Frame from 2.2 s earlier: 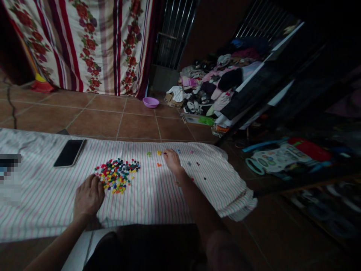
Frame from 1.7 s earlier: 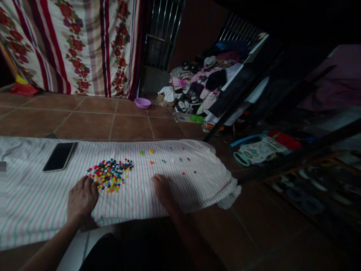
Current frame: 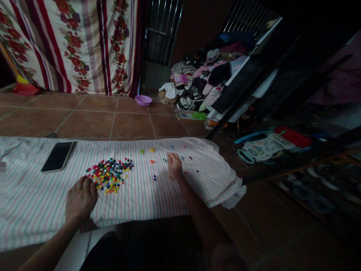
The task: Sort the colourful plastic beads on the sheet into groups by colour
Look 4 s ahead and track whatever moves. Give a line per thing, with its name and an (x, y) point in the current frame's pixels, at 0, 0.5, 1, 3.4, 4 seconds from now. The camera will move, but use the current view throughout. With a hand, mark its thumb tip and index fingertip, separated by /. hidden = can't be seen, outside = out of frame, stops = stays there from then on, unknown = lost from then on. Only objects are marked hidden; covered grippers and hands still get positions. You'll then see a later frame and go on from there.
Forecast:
blue plastic bead: (168, 155) (171, 145) (166, 144) (166, 148) (166, 148)
pink plastic bead: hidden hidden hidden (186, 147) (178, 145)
right hand: (170, 158)/(166, 154) (172, 147)/(170, 146) (167, 147)/(165, 146) (187, 149)/(184, 147) (180, 147)/(177, 146)

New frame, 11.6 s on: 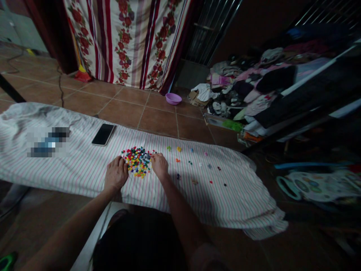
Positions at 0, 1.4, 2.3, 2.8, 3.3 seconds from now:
red plastic bead: (151, 155) (211, 179) (204, 185) (205, 183) (208, 185)
right hand: (152, 158)/(151, 157) (212, 182)/(207, 181) (205, 187)/(201, 185) (206, 186)/(203, 183) (183, 171)/(180, 170)

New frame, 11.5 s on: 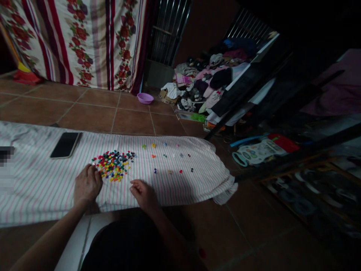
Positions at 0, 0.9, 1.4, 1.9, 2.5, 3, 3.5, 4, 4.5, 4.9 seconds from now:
orange plastic bead: hidden (125, 171) (129, 171) (151, 156) (154, 155) (153, 156) (152, 155) (149, 155) stops
right hand: (132, 189)/(130, 184) (128, 174)/(126, 173) (130, 174)/(128, 172) (152, 158)/(149, 156) (156, 159)/(155, 154) (155, 158)/(152, 155) (155, 158)/(151, 156) (152, 159)/(147, 156) (152, 158)/(150, 154) (137, 165)/(135, 165)

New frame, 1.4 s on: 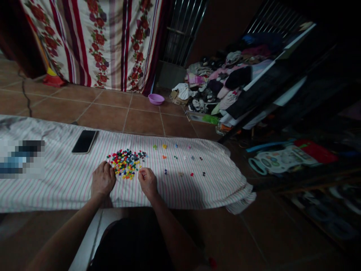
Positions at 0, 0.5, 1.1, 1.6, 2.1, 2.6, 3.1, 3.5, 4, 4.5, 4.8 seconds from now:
orange plastic bead: (140, 170) (162, 157) (164, 157) (163, 157) (163, 156) (159, 156) stops
small plastic bead: hidden hidden hidden hidden hidden hidden hidden hidden (137, 168) (138, 168) (145, 165)
right hand: (141, 174)/(139, 172) (163, 159)/(160, 157) (166, 160)/(165, 156) (165, 159)/(162, 157) (165, 159)/(161, 157) (162, 160)/(158, 157) (163, 159)/(160, 155) (148, 165)/(146, 165) (137, 171)/(134, 170) (139, 171)/(136, 169) (147, 168)/(144, 166)

